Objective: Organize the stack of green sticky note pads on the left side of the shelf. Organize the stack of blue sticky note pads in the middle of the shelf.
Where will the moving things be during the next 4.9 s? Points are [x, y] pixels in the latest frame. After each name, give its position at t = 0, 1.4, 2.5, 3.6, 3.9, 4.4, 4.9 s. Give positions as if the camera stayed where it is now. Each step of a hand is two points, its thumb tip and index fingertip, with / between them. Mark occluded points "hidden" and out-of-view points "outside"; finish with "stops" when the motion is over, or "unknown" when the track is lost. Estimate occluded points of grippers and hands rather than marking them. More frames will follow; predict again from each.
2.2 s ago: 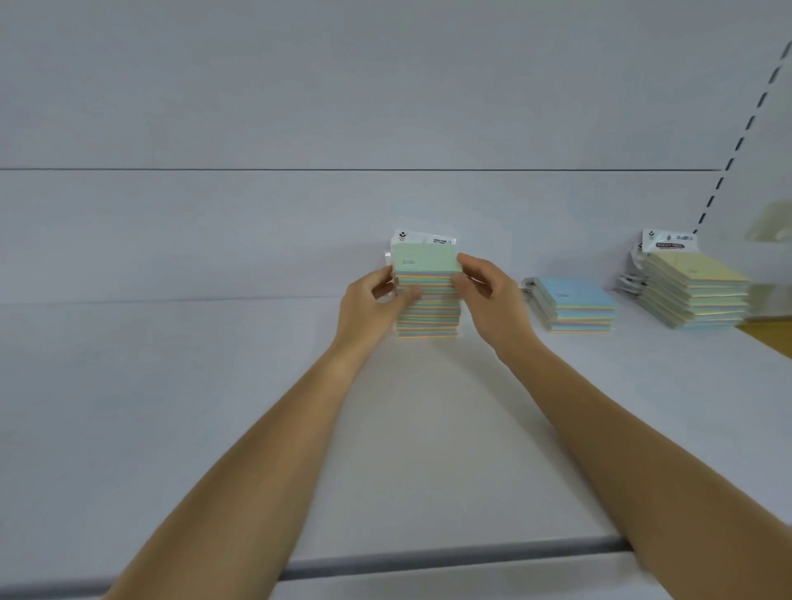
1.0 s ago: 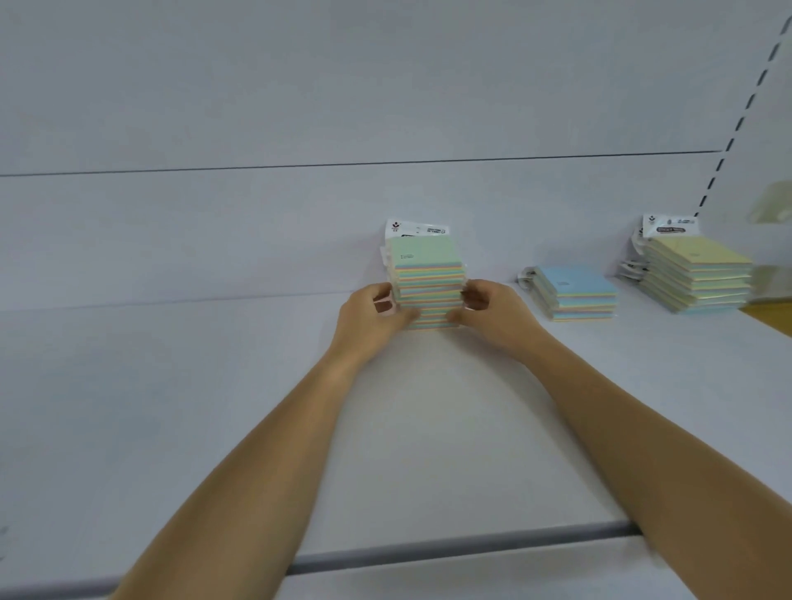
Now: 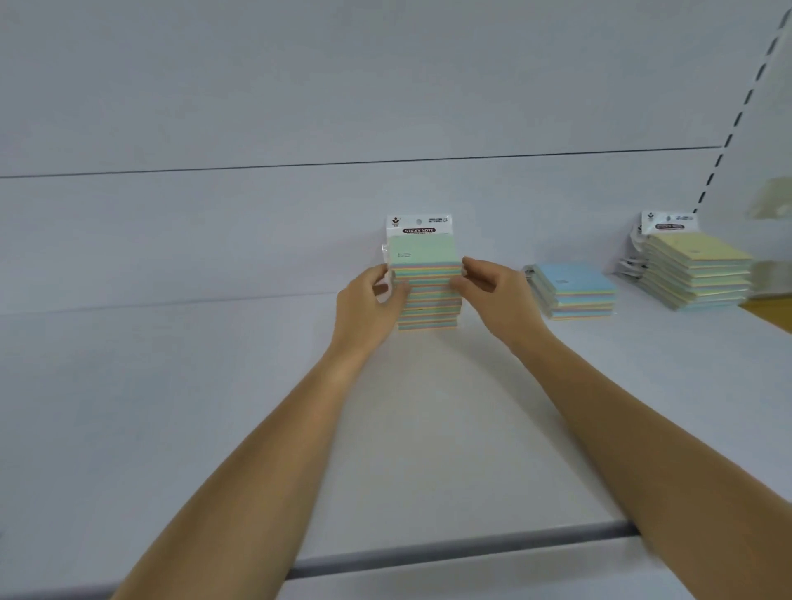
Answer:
blue sticky note pad stack: [574, 289] [574, 289] [574, 289] [535, 291] [540, 290] [547, 291] [554, 291]
left hand: [401, 280]/[400, 266] [408, 321]/[405, 300] [403, 259]/[391, 220] [571, 301]/[554, 283] [574, 303]/[558, 284] [563, 318]/[561, 286] [566, 303]/[561, 283]
right hand: [455, 281]/[449, 270] [442, 318]/[445, 311] [508, 249]/[512, 220] [602, 301]/[582, 282] [602, 308]/[582, 282] [604, 311]/[585, 282] [607, 300]/[586, 279]

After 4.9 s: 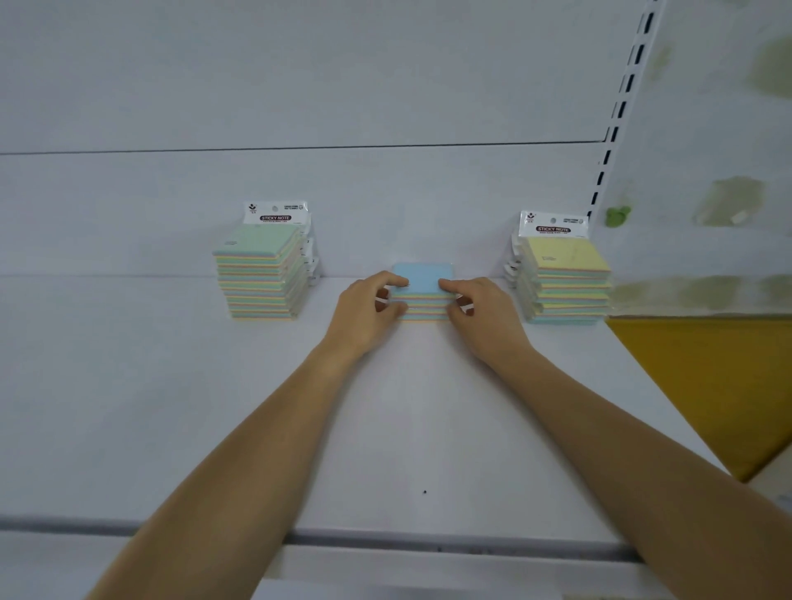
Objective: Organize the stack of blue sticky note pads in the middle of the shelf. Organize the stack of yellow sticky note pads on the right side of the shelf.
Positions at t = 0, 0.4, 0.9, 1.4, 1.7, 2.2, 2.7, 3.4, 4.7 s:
left hand: [402, 304]/[406, 283] [403, 303]/[403, 285] [402, 312]/[400, 277] [404, 296]/[391, 257] [533, 287]/[508, 248] [567, 308]/[534, 268] [560, 311]/[535, 267] [544, 306]/[533, 294] [549, 287]/[518, 259]
right hand: [452, 305]/[440, 280] [452, 303]/[442, 289] [449, 313]/[447, 283] [459, 288]/[470, 243] [608, 268]/[632, 227] [578, 309]/[590, 292] [582, 315]/[586, 292] [601, 296]/[590, 276] [598, 287]/[608, 268]

